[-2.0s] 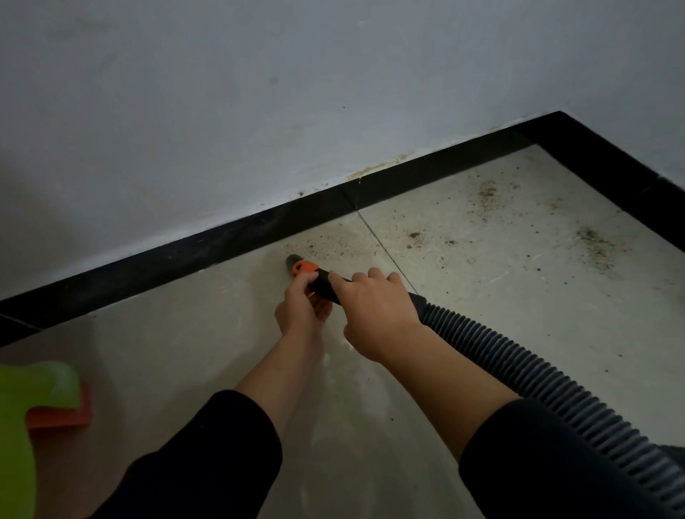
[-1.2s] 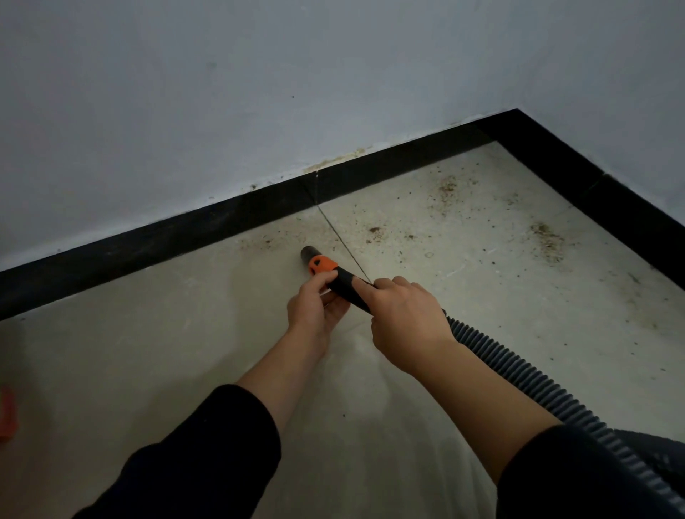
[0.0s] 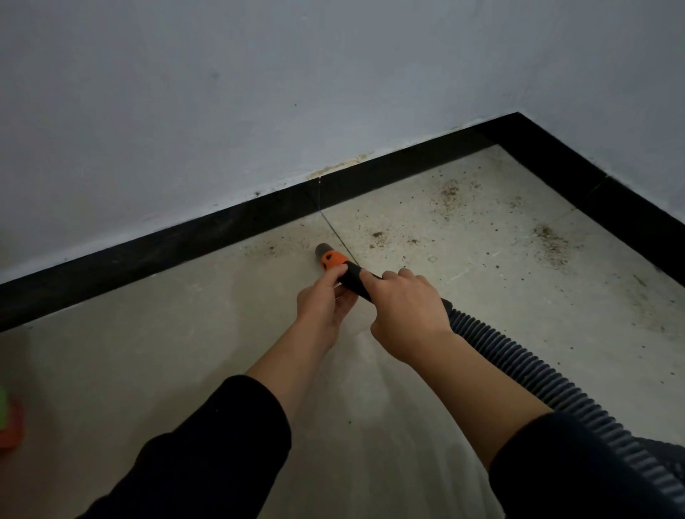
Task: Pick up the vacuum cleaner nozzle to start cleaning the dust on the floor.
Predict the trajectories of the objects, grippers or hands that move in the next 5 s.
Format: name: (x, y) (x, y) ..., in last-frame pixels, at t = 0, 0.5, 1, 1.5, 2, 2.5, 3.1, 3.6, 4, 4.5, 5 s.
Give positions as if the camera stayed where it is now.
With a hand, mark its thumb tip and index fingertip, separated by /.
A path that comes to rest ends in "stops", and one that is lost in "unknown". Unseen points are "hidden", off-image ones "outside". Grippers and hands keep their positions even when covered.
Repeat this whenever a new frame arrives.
black and orange vacuum nozzle with ribbed hose: (353, 277) (335, 276) (306, 276) (283, 280) (263, 283) (251, 275) (268, 267) (301, 264) (321, 265) (344, 263) (343, 257)
left hand: (348, 269)/(348, 271) (329, 269)/(329, 272) (302, 271)/(302, 273) (279, 276)/(279, 276) (259, 278)/(260, 279) (249, 270)/(251, 271) (266, 263)/(274, 267) (296, 261)/(303, 267) (320, 262)/(326, 267) (343, 261)/(339, 271) (340, 253)/(345, 259)
right hand: (375, 298)/(359, 260) (356, 296)/(339, 256) (330, 294)/(311, 259) (305, 296)/(287, 260) (288, 296)/(263, 258) (269, 290)/(256, 260) (283, 288)/(275, 260) (312, 289)/(305, 264) (333, 288)/(330, 266) (357, 286)/(353, 268) (356, 280)/(352, 258)

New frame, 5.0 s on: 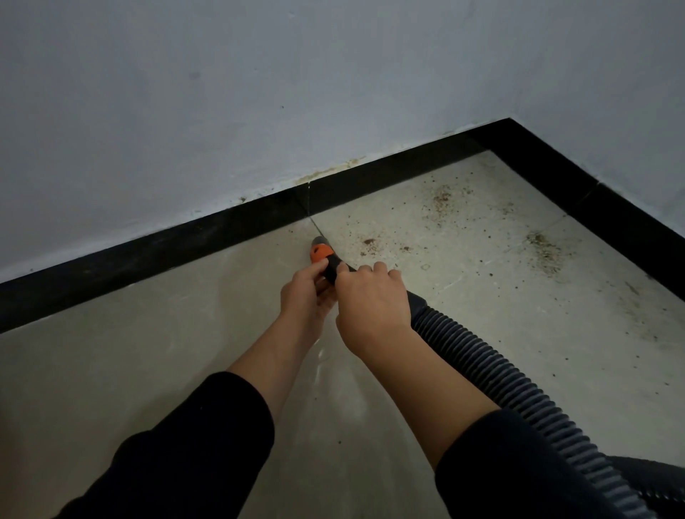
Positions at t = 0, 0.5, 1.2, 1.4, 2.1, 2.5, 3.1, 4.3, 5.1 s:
black and orange vacuum nozzle with ribbed hose: (332, 268) (307, 270) (276, 269) (275, 266) (294, 256) (307, 253) (321, 250) (288, 290) (215, 318)
left hand: (330, 262)/(335, 268) (304, 265)/(306, 268) (274, 264)/(275, 267) (273, 262)/(272, 264) (293, 250)/(290, 256) (305, 247)/(303, 251) (317, 246)/(315, 251) (282, 284)/(280, 286) (210, 310)/(206, 314)
right hand: (346, 293)/(342, 269) (323, 294)/(317, 266) (294, 293)/(287, 262) (293, 290)/(284, 257) (308, 280)/(305, 251) (323, 274)/(319, 250) (334, 274)/(332, 247) (309, 315)/(296, 276) (245, 337)/(221, 296)

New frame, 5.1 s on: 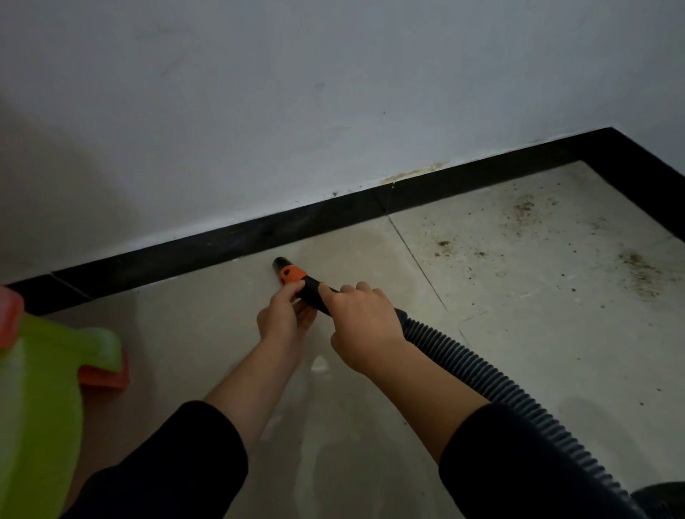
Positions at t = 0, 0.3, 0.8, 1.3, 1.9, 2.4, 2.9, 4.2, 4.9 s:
black and orange vacuum nozzle with ribbed hose: (311, 292) (355, 292) (448, 306) (485, 328) (518, 354) (541, 340) (539, 332) (538, 304) (550, 301)
left hand: (305, 286)/(301, 289) (348, 286)/(346, 288) (440, 296)/(435, 299) (471, 317)/(472, 321) (505, 341)/(505, 342) (530, 328)/(515, 331) (530, 323)/(528, 327) (530, 297)/(534, 305) (546, 292)/(540, 302)
right hand: (338, 311)/(320, 274) (379, 318)/(367, 280) (476, 334)/(468, 296) (521, 358)/(502, 319) (561, 384)/(541, 349) (580, 372)/(562, 349) (572, 361)/(555, 330) (561, 330)/(551, 307) (575, 324)/(564, 307)

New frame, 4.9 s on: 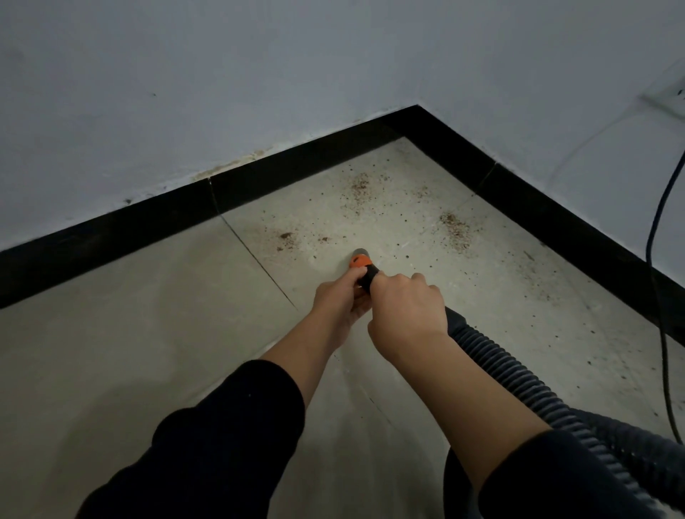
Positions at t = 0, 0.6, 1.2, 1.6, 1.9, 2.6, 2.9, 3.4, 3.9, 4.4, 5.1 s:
black and orange vacuum nozzle with ribbed hose: (368, 278) (365, 284) (334, 296) (324, 300) (317, 301) (292, 292) (300, 289) (324, 287) (339, 280) (353, 274) (366, 262)
left hand: (366, 270)/(368, 279) (362, 269)/(362, 282) (328, 279)/(329, 289) (315, 283)/(316, 293) (307, 283)/(308, 293) (281, 276)/(283, 285) (292, 272)/(292, 282) (318, 268)/(318, 280) (334, 263)/(333, 274) (347, 261)/(350, 269) (361, 253)/(364, 259)
right hand: (384, 298)/(376, 282) (385, 302)/(376, 285) (364, 315)/(344, 295) (355, 320)/(329, 297) (346, 320)/(321, 297) (320, 313)/(294, 285) (323, 307)/(304, 278) (347, 306)/(329, 279) (361, 301)/(347, 276) (371, 291)/(363, 270) (381, 279)/(376, 254)

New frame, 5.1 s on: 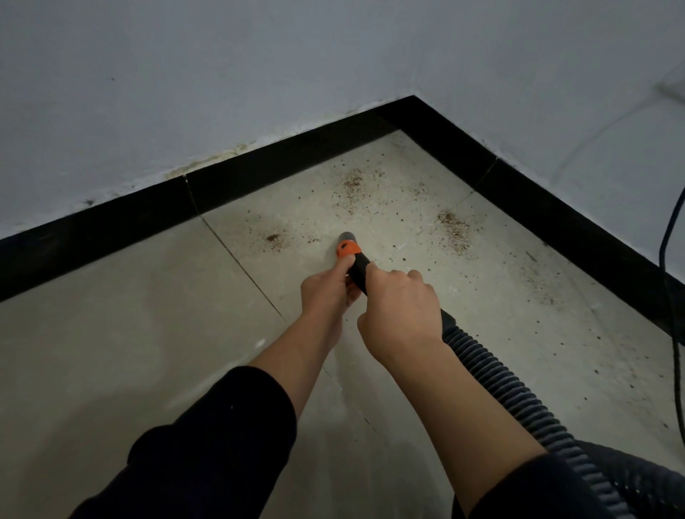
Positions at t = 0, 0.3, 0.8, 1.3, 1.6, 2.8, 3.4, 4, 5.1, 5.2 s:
black and orange vacuum nozzle with ribbed hose: (360, 271) (359, 270) (338, 278) (316, 285) (303, 289) (281, 284) (306, 271) (336, 266) (367, 252) (369, 251)
left hand: (354, 259)/(358, 266) (353, 259)/(356, 266) (331, 264)/(330, 271) (309, 266)/(305, 276) (295, 266)/(294, 280) (271, 263)/(269, 274) (299, 258)/(298, 260) (328, 253)/(328, 254) (356, 241)/(360, 243) (360, 240)/(364, 244)
right hand: (377, 291)/(371, 262) (375, 288)/(368, 259) (361, 298)/(349, 278) (342, 306)/(323, 279) (330, 310)/(309, 282) (304, 304)/(286, 276) (331, 292)/(315, 268) (357, 284)/(344, 263) (385, 268)/(375, 256) (387, 266)/(378, 256)

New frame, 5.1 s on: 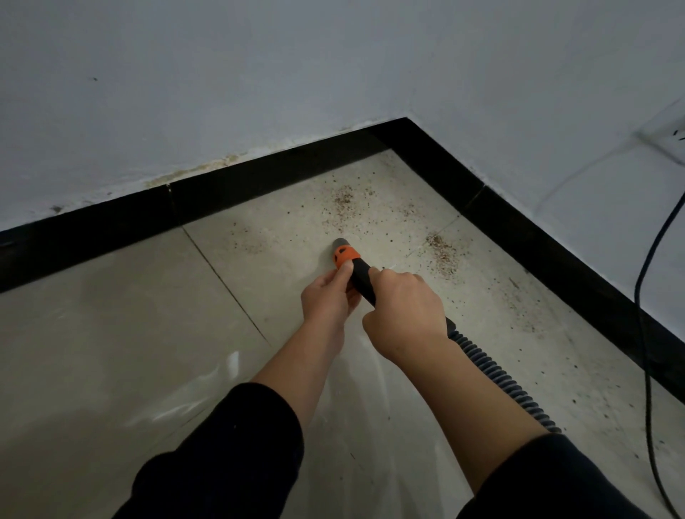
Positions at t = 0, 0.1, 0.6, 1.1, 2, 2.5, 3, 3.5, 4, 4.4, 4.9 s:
black and orange vacuum nozzle with ribbed hose: (362, 278) (364, 277) (349, 275) (312, 280) (261, 299) (251, 295) (269, 285) (291, 276) (296, 265) (278, 267) (254, 276)
left hand: (350, 265)/(353, 267) (354, 264)/(357, 268) (339, 263)/(337, 265) (301, 265)/(295, 262) (249, 278)/(247, 282) (237, 273)/(235, 279) (258, 269)/(253, 266) (278, 263)/(269, 252) (285, 260)/(272, 248) (265, 257)/(251, 250) (241, 255)/(224, 256)
right hand: (382, 298)/(372, 285) (384, 296)/(374, 285) (373, 294)/(358, 278) (337, 301)/(319, 279) (290, 322)/(262, 284) (279, 318)/(253, 281) (293, 308)/(273, 271) (310, 297)/(293, 266) (317, 286)/(299, 258) (296, 287)/(276, 251) (271, 297)/(250, 264)

